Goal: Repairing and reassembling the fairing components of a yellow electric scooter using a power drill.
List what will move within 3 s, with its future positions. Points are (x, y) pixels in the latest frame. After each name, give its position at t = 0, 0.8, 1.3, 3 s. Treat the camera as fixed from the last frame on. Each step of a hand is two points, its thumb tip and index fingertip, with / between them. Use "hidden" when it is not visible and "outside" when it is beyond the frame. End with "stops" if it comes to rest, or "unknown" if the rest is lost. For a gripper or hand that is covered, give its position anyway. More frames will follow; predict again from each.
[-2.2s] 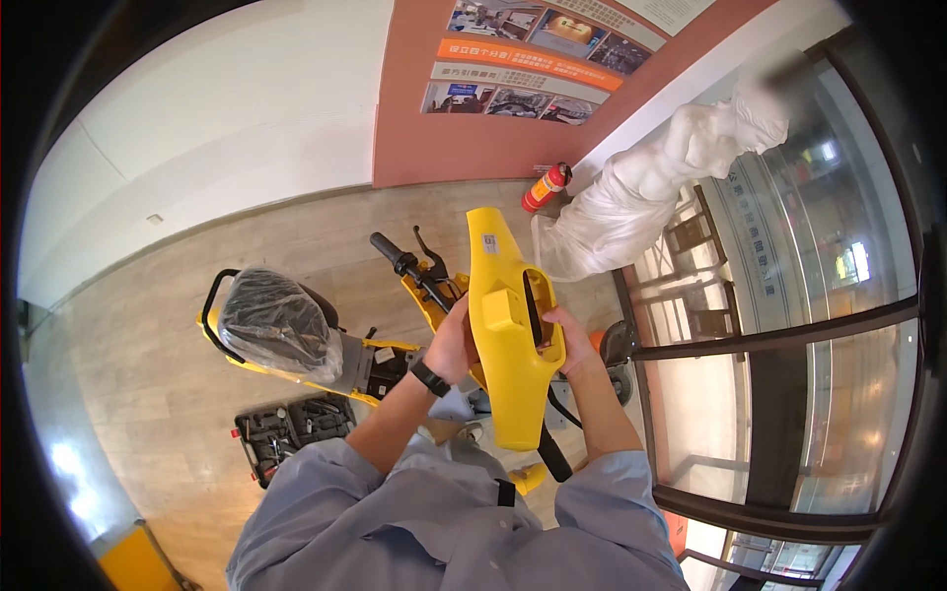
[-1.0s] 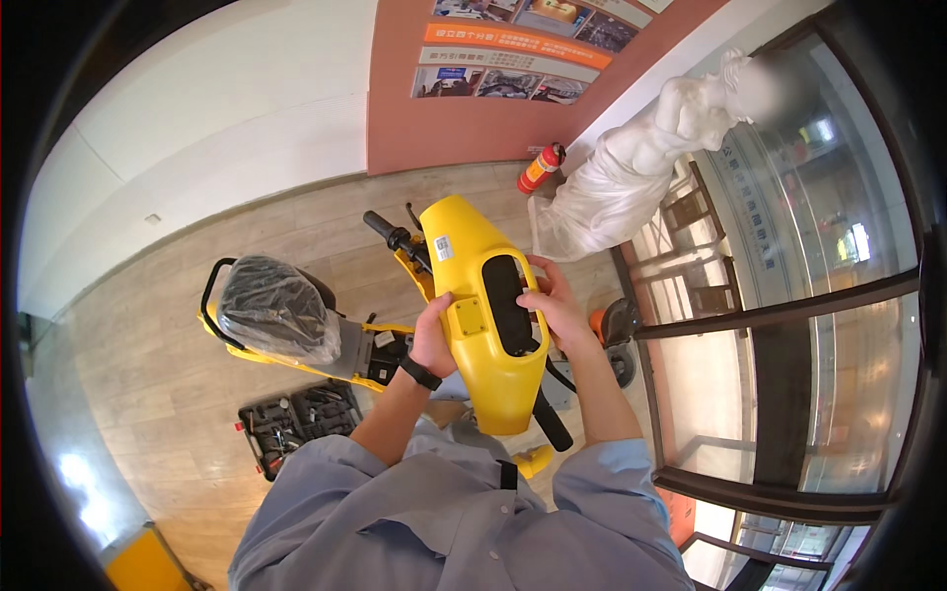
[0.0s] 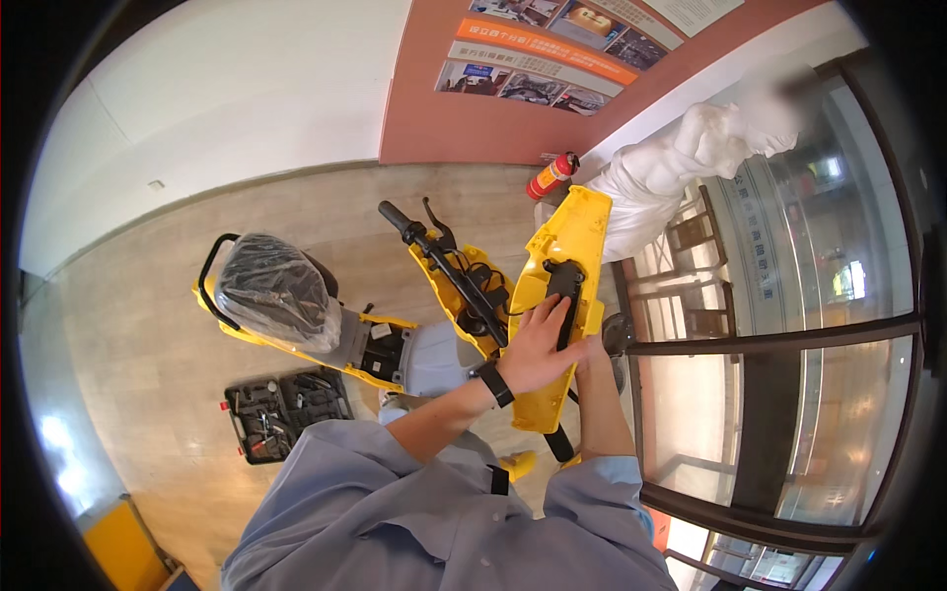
left hand: (583, 346)/(562, 301) (515, 369)/(518, 343) (546, 375)/(552, 333) (547, 342)/(559, 285)

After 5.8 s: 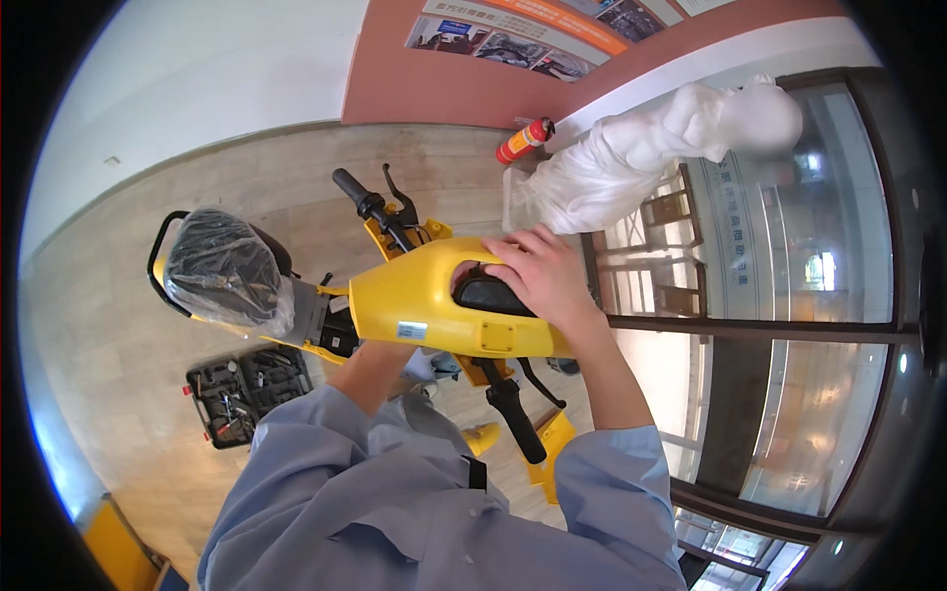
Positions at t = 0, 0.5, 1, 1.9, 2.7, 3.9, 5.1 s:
yellow handlebar fairing cover: (466, 298) (468, 301) (478, 282) (530, 272) (573, 265) (425, 299) (431, 307)
black oval display unit: hidden hidden (518, 285) (521, 282) (498, 290) (452, 288) (462, 291)
right hand: (498, 270)/(494, 244) (504, 274)/(501, 247) (538, 269)/(534, 243) (527, 262)/(502, 259) (585, 261)/(557, 252) (486, 298)/(502, 272) (481, 292)/(498, 265)

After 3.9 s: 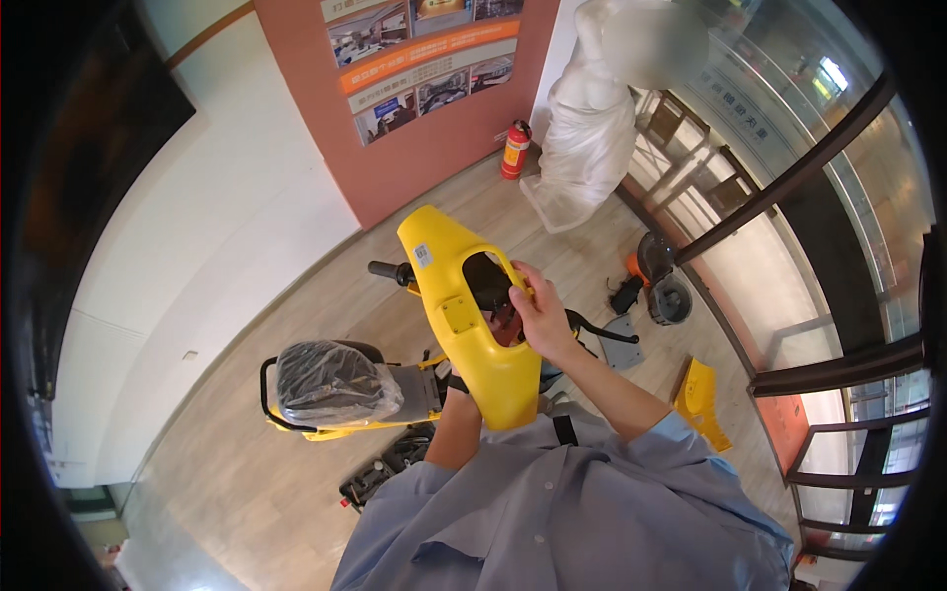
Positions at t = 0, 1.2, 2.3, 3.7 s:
yellow handlebar fairing cover: (473, 315) (482, 318) (545, 264) (551, 259)
black oval display unit: (491, 295) (498, 293) (542, 270) (545, 266)
left hand: (468, 315)/(482, 298) (464, 341)/(475, 312) (599, 305)/(560, 271) (602, 350)/(583, 328)
right hand: (518, 287)/(521, 261) (515, 285)/(517, 258) (566, 237)/(545, 255) (595, 233)/(564, 247)

